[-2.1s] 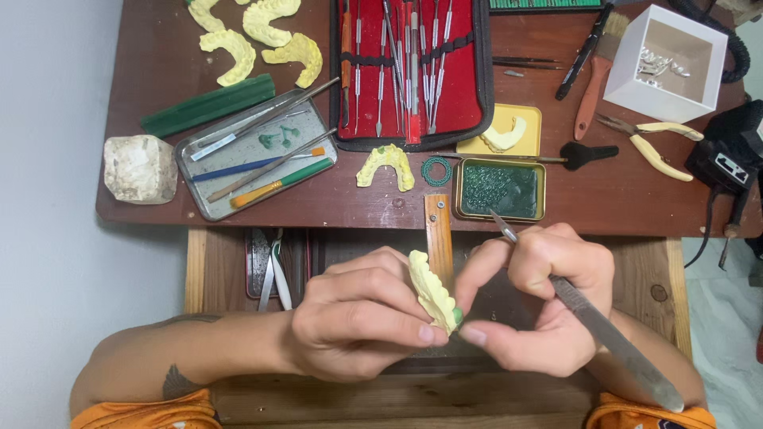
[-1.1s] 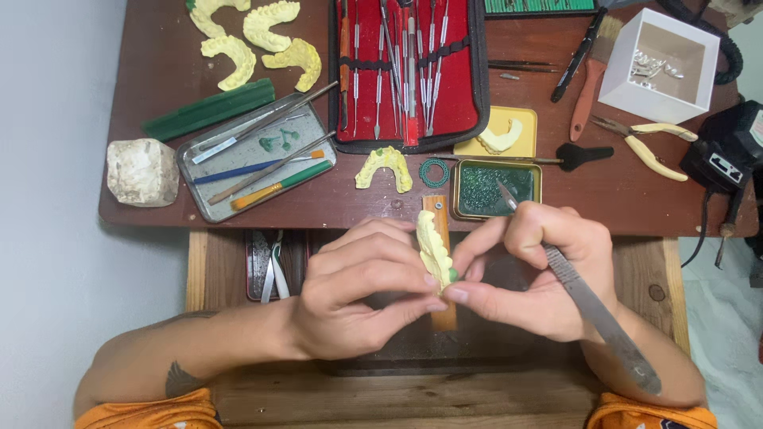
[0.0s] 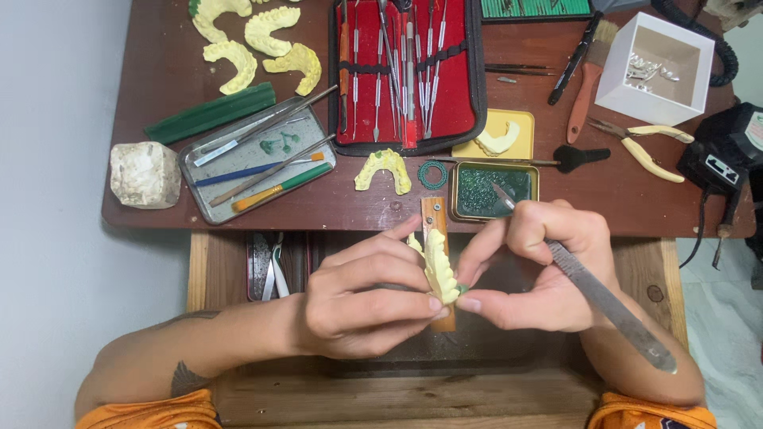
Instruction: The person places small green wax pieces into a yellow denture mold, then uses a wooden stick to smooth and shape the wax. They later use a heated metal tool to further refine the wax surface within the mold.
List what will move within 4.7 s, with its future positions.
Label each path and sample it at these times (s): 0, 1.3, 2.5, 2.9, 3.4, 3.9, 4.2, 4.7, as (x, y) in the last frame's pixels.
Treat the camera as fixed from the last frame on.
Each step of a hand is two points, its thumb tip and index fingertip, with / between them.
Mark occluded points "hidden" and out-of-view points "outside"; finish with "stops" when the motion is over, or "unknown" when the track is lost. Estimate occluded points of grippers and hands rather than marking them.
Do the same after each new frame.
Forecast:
yellow dental arch mold: (438, 266) (416, 190) (408, 188) stops
small green wax piece: (461, 290) (480, 262) hidden hidden (428, 229) (417, 233) (423, 257) (421, 269)
flat metal scalpel: (590, 286) (670, 274) (581, 163) (609, 191) (602, 188) (598, 189) (594, 190) (585, 191)
thin brown stick-like file: (495, 161) (495, 161) (495, 161) (495, 161) (495, 161) (495, 161) (487, 163) (568, 172)
left hand: (439, 313)/(439, 303) (433, 229)/(414, 221) (432, 251)/(429, 241) (429, 246)/(424, 231) (426, 244)/(420, 231) (419, 254)/(408, 227) (424, 279)/(411, 261) (423, 291)/(408, 278)
right hand: (464, 303)/(547, 258) (494, 266)/(576, 235) (567, 111)/(565, 100) (616, 153)/(607, 135) (627, 197)/(624, 188) (546, 177)/(524, 155) (549, 176)/(522, 153) (632, 195)/(604, 181)

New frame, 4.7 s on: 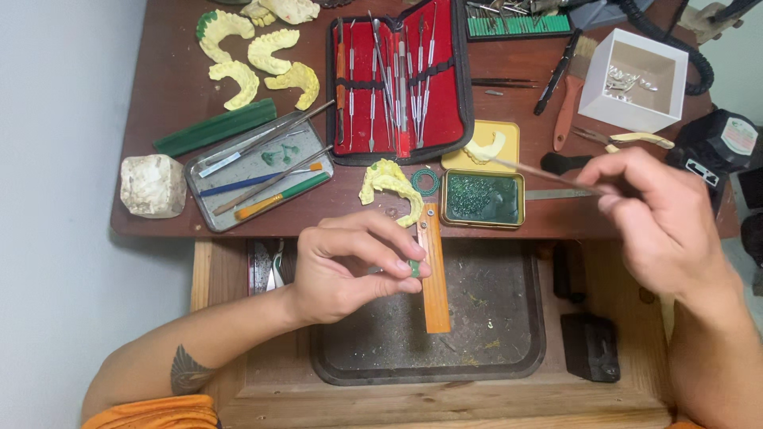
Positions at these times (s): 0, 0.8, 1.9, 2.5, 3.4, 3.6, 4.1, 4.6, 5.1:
small green wax piece: (414, 268) (412, 282) (419, 294) (423, 296) (421, 299) (422, 298) (421, 300) stops
thin brown stick-like file: (548, 175) (442, 277) (451, 280) (446, 289) (463, 283) (463, 283) (457, 288) (466, 289) (476, 281)
left hand: (415, 289)/(401, 276) (415, 302)/(390, 272) (425, 313)/(399, 286) (426, 317)/(405, 288) stops
right hand: (612, 197)/(586, 185) (507, 284)/(503, 277) (515, 284)/(517, 279) (506, 286)/(507, 286) (533, 283)/(532, 277) (531, 279)/(532, 273) (521, 276)/(523, 276) (522, 278)/(527, 279) (543, 269)/(542, 266)

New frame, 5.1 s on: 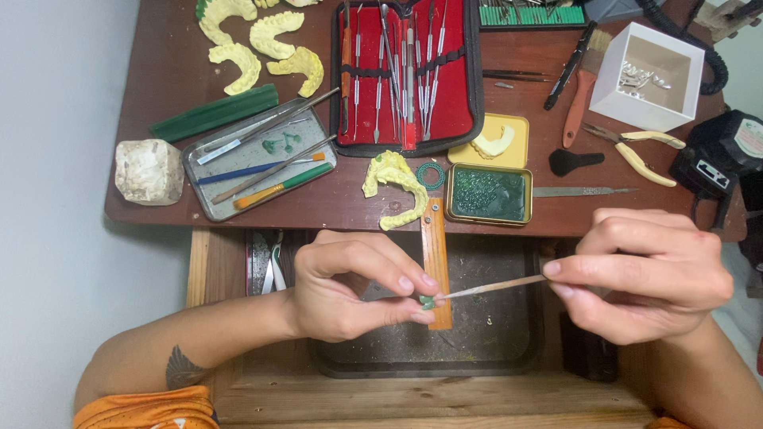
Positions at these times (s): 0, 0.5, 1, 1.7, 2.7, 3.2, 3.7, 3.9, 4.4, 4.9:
small green wax piece: (427, 303) (428, 298) (428, 296) (430, 300) (430, 294) (431, 297) (430, 293) (429, 294) (426, 297) (425, 285)
thin brown stick-like file: (498, 286) (484, 291) (477, 290) (504, 284) (479, 285) (504, 285) (484, 287) (473, 290) (511, 272) (508, 265)
left hand: (429, 321)/(407, 290) (431, 317)/(407, 290) (433, 316)/(410, 289) (432, 317)/(411, 296) (435, 315)/(414, 291) (434, 317)/(412, 290) (435, 313)/(411, 289) (436, 313)/(412, 289) (430, 318)/(413, 302) (430, 300)/(412, 289)
right hand: (552, 269)/(552, 266) (538, 273)/(534, 269) (523, 274)/(523, 269) (553, 267)/(552, 262) (519, 270)/(521, 268) (558, 267)/(560, 261) (533, 272)/(530, 269) (519, 276)/(519, 274) (565, 259)/(573, 251) (566, 254)/(570, 246)

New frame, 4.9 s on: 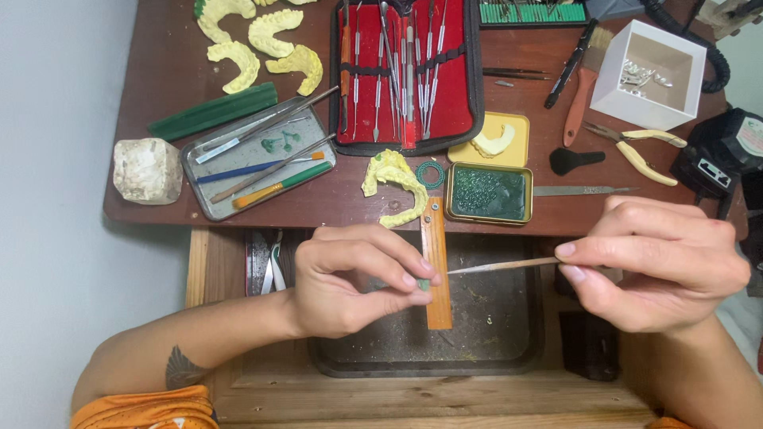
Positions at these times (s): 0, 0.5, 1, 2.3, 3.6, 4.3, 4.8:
small green wax piece: (423, 285) (423, 280) (424, 283) (426, 296) (429, 306) (425, 294) (427, 296)
thin brown stick-like file: (508, 265) (502, 269) (501, 285) (478, 292) (476, 300) (504, 275) (489, 292)
left hand: (429, 301)/(410, 289) (428, 299)/(414, 285) (433, 303)/(419, 274) (439, 316)/(416, 295) (443, 328)/(423, 307) (435, 323)/(416, 293) (436, 315)/(420, 295)
right hand: (566, 253)/(570, 246) (556, 256)/(560, 252) (554, 271)/(556, 263) (528, 277)/(526, 274) (525, 277)/(522, 280) (560, 261)/(562, 256) (545, 275)/(545, 268)

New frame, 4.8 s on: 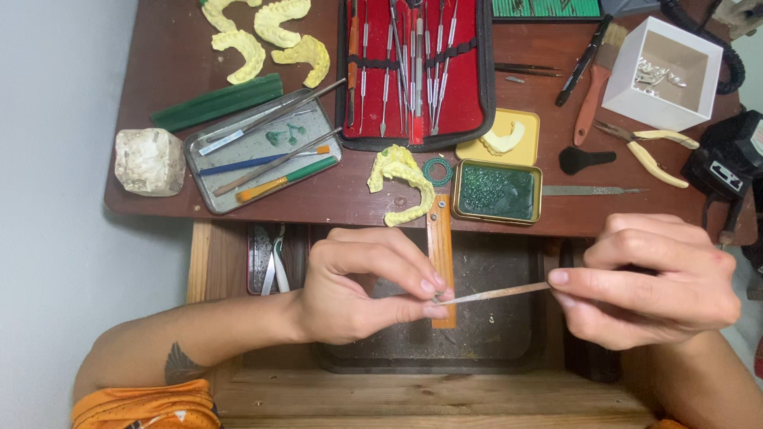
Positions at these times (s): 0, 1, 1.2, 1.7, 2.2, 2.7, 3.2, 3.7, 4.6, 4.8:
thin brown stick-like file: (498, 293) (473, 296) (513, 269) (508, 284) (494, 300) (484, 296) (472, 296) (473, 296) (487, 290) (482, 292)
left hand: (445, 316)/(430, 296) (446, 324)/(433, 300) (442, 320)/(421, 300) (434, 317)/(425, 292) (432, 326)/(408, 303) (441, 311)/(413, 297) (443, 308)/(417, 297) (446, 312)/(418, 301) stops
right hand: (557, 277)/(557, 270) (522, 280)/(526, 278) (575, 258)/(578, 251) (566, 270)/(569, 264) (553, 287)/(557, 282) (541, 288)/(546, 284) (523, 284)/(527, 282) (522, 286)/(523, 280) (542, 277)/(540, 274) (532, 276)/(537, 274)

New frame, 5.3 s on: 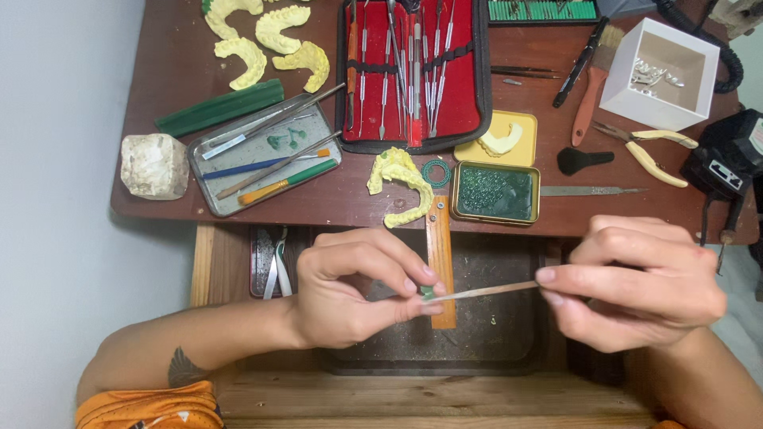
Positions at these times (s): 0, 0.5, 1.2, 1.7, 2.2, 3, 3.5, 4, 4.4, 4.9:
small green wax piece: (427, 292) (425, 292) (427, 293) (429, 295) (428, 296) (433, 299) (433, 305) stops
thin brown stick-like file: (485, 291) (477, 294) (475, 289) (481, 292) (481, 292) (502, 301) (498, 296) (490, 302) stops
left hand: (437, 313)/(411, 296) (437, 311)/(409, 297) (440, 316)/(412, 298) (440, 314)/(412, 300) (440, 314)/(412, 300) (440, 319)/(420, 303) (440, 323)/(425, 299) (441, 332)/(426, 302) (442, 326)/(431, 300) (443, 334)/(430, 308)
right hand: (541, 276)/(543, 270) (528, 286)/(532, 278) (528, 273)/(525, 273) (532, 273)/(530, 272) (535, 273)/(535, 273) (563, 282)/(560, 281) (551, 283)/(556, 278) (545, 287)/(549, 282) stops

